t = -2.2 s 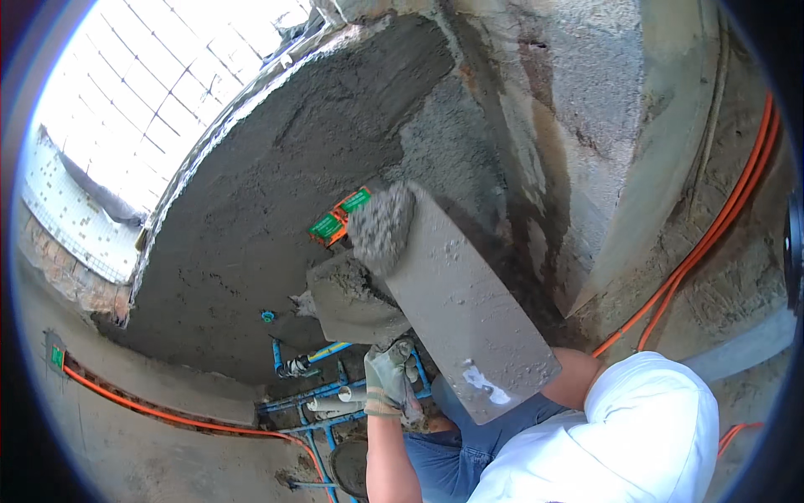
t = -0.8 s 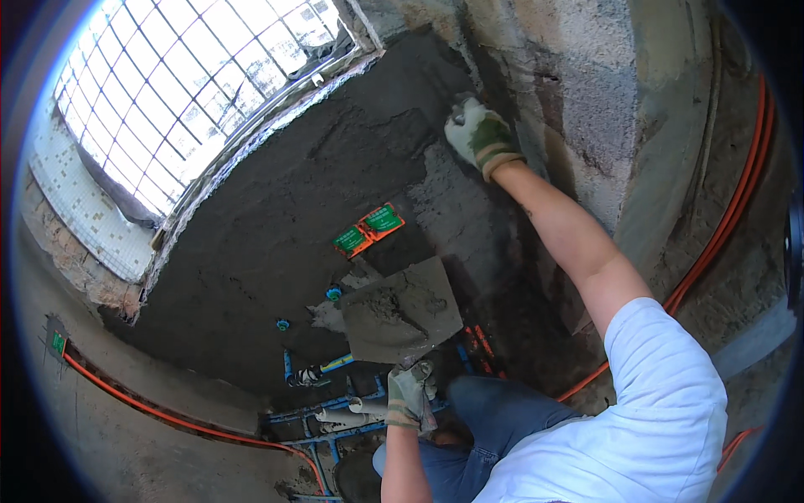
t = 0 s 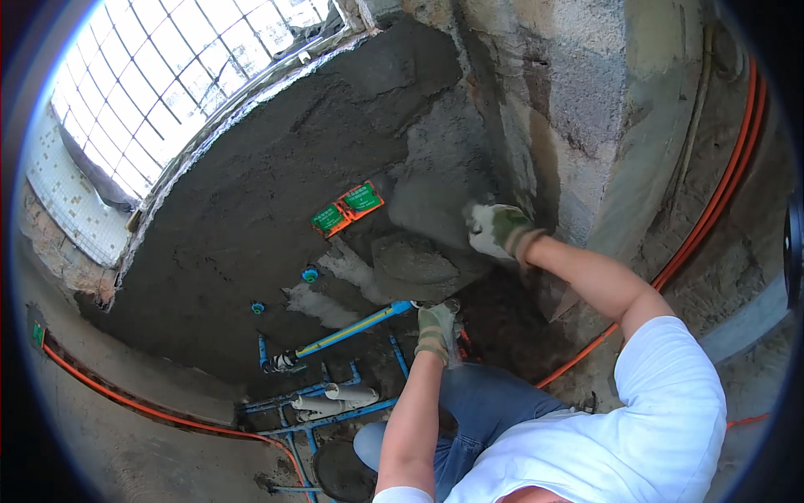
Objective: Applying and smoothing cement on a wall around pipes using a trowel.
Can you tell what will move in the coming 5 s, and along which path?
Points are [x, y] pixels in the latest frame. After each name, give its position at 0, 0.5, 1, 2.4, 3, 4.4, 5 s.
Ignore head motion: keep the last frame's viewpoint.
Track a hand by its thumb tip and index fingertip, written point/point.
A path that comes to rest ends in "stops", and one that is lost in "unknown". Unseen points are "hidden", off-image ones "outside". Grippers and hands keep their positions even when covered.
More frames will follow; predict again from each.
long steel plastering trowel: [462, 216] [403, 83] [340, 67] [403, 255] [486, 291] [396, 114] [388, 47]
square mortar hawk board: [425, 267] [439, 256] [425, 268] [373, 248] [375, 249] [356, 301] [376, 290]
left hand: [458, 301]/[456, 303] [467, 303]/[466, 306] [453, 313]/[452, 315] [408, 319]/[403, 314] [420, 300]/[424, 304] [388, 350]/[390, 352] [407, 339]/[408, 337]
right hand: [472, 219]/[473, 211] [356, 26]/[373, 43] [340, 31]/[337, 49] [429, 288]/[431, 277] [495, 294]/[481, 284] [402, 125]/[404, 127] [377, 63]/[381, 63]

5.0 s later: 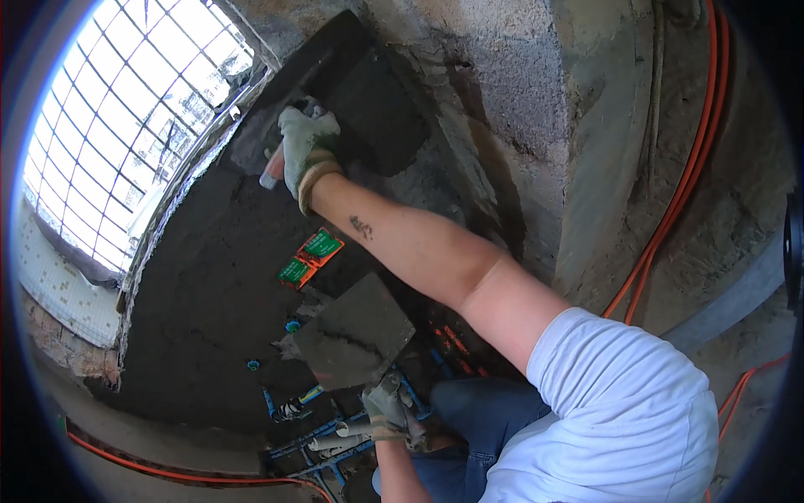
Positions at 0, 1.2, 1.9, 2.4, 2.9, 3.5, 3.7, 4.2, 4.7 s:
long steel plastering trowel: [297, 93] [408, 275] [409, 233] [368, 161] [315, 111] [392, 242] [441, 266] [445, 269] [417, 217]
square mortar hawk board: [353, 333] [373, 263] [349, 319] [361, 310] [394, 256] [396, 282] [378, 288] [382, 277] [380, 329]
left hand: [394, 375]/[395, 372] [403, 337]/[405, 331] [354, 369]/[355, 366] [399, 353]/[400, 359] [442, 286]/[448, 285] [441, 298]/[441, 296] [428, 316]/[435, 316] [408, 342]/[418, 343] [391, 382]/[403, 381]
right hand: [289, 114]/[294, 112] [439, 308]/[439, 294] [422, 246]/[421, 230] [398, 183]/[397, 178] [353, 131]/[350, 125] [413, 281]/[414, 272] [463, 287]/[462, 276] [457, 294]/[454, 284] [426, 244]/[426, 234]

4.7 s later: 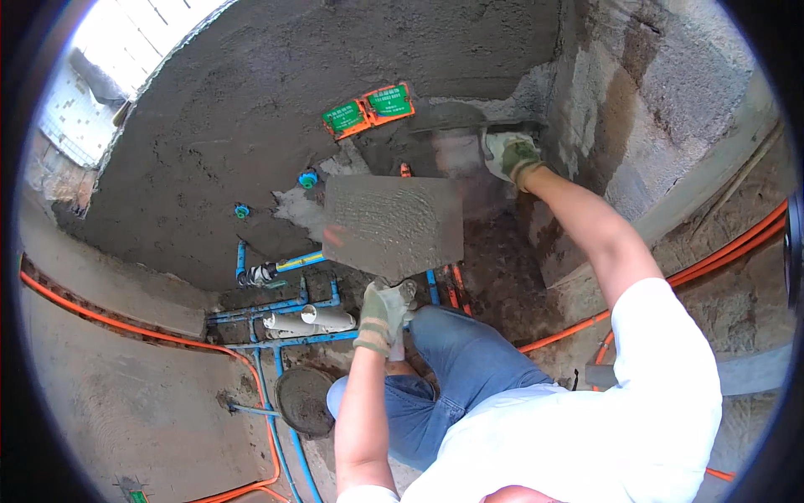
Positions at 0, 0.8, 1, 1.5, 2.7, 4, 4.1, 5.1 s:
long steel plastering trowel: [477, 128] [461, 51] [455, 156] [276, 285] [297, 415] [281, 354] [279, 320] [450, 296]
square mortar hawk board: [392, 225] [438, 178] [415, 194] [206, 437] [375, 410] [233, 336] [243, 297] [318, 227]
left hand: [381, 289]/[394, 292] [462, 223]/[465, 224] [463, 230]/[466, 232] [271, 452]/[278, 451] [411, 421]/[410, 417] [294, 371]/[294, 362] [315, 347]/[303, 335] [361, 303]/[360, 305]
right hand: [475, 159]/[477, 149] [468, 104]/[476, 100] [468, 193]/[471, 187] [307, 337]/[322, 320] [310, 408]/[309, 404] [301, 371]/[295, 353] [312, 342]/[305, 326] [485, 297]/[458, 293]

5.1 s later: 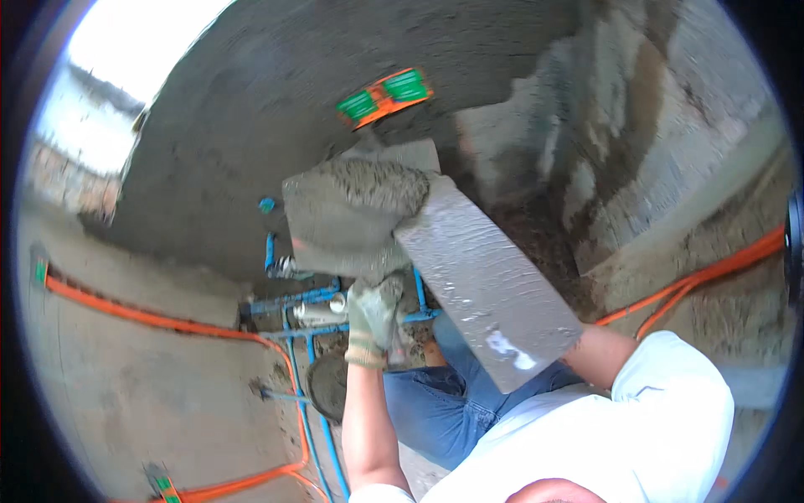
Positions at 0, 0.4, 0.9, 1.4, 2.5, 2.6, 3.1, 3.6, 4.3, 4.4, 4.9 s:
long steel plastering trowel: [487, 279] [516, 258] [512, 113] [492, 50] [543, 234] [568, 133] [523, 217] [536, 163] [508, 103] [508, 88] [511, 82]
square mortar hawk board: [354, 211] [375, 232] [328, 259] [323, 263] [497, 211] [506, 202] [480, 248] [504, 219] [501, 256] [514, 253] [517, 196]
left hand: [398, 286]/[398, 288] [412, 293]/[415, 289] [360, 299]/[366, 307] [358, 304]/[363, 313] [509, 272]/[520, 279] [513, 260]/[528, 269] [475, 267]/[488, 260] [493, 270]/[500, 262] [515, 307]/[511, 314] [525, 305]/[520, 312] [541, 254]/[539, 258]
right hand: [524, 281]/[496, 276] [555, 262]/[531, 244] [514, 135]/[509, 135] [494, 61]/[491, 65] [579, 223]/[568, 229] [606, 221]/[597, 218] [526, 245]/[531, 229] [553, 206]/[556, 186] [513, 141]/[514, 130] [517, 129]/[518, 117] [523, 132]/[531, 127]

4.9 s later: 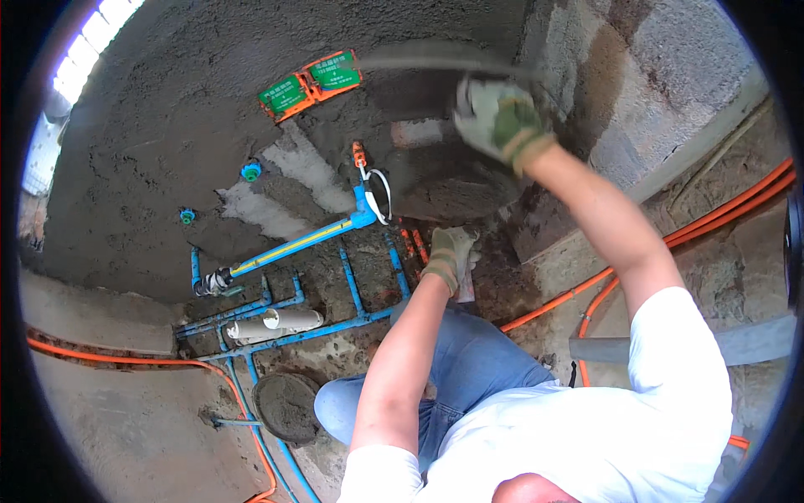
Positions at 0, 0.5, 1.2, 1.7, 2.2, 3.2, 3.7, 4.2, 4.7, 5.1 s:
long steel plastering trowel: [452, 65] [497, 202] [505, 247] [484, 254] [480, 235] [469, 145] [477, 142] [515, 186] [525, 147] [531, 147]
square mortar hawk board: [452, 184] [443, 211] [438, 232] [455, 238] [446, 245] [406, 260] [403, 261] [399, 261] [394, 260] [403, 257]
left hand: [481, 241]/[480, 245] [465, 249]/[464, 253] [446, 279]/[443, 284] [439, 287]/[438, 283] [438, 267]/[448, 260] [401, 302]/[396, 313] [396, 303]/[397, 308] [398, 301]/[395, 310] [391, 302]/[390, 309] [402, 297]/[401, 302]
right hand: [462, 116]/[471, 111] [499, 254]/[507, 247] [496, 295]/[502, 294] [482, 282]/[488, 274] [477, 264]/[488, 254] [473, 167]/[471, 169] [484, 167]/[480, 174] [479, 227]/[485, 224] [488, 165]/[491, 175] [494, 169]/[496, 175]

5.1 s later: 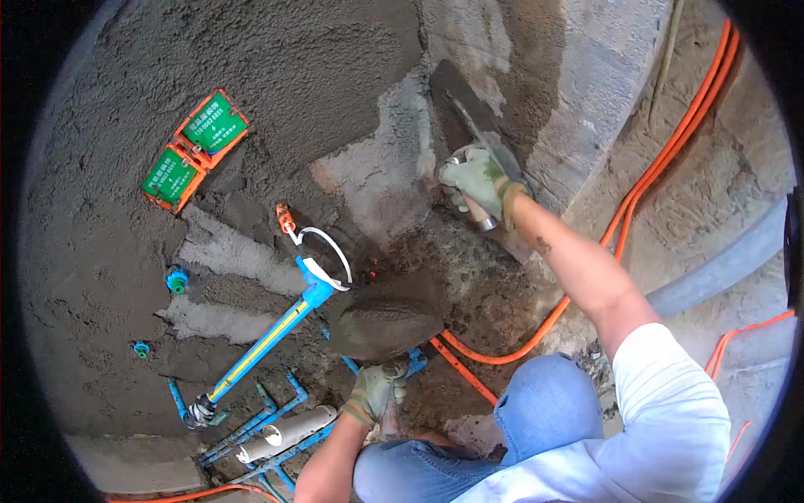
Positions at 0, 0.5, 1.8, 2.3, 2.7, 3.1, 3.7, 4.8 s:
long steel plastering trowel: [475, 128] [473, 137] [503, 253] [491, 181] [532, 263] [510, 283] [398, 208] [358, 130]
square mortar hawk board: [386, 321] [377, 327] [455, 239] [420, 233] [404, 201] [414, 232] [389, 328] [389, 333]
left hand: [404, 366]/[405, 372] [401, 372]/[401, 373] [441, 302]/[460, 296] [444, 294]/[452, 304] [432, 266]/[430, 275] [427, 307]/[426, 298] [390, 382]/[397, 367] [395, 392]/[399, 382]
right hand: [444, 174]/[449, 181] [441, 173]/[452, 179] [519, 295]/[524, 273] [520, 233]/[506, 214] [541, 278]/[514, 287] [516, 262]/[494, 262] [404, 219]/[405, 214] [360, 155]/[368, 161]

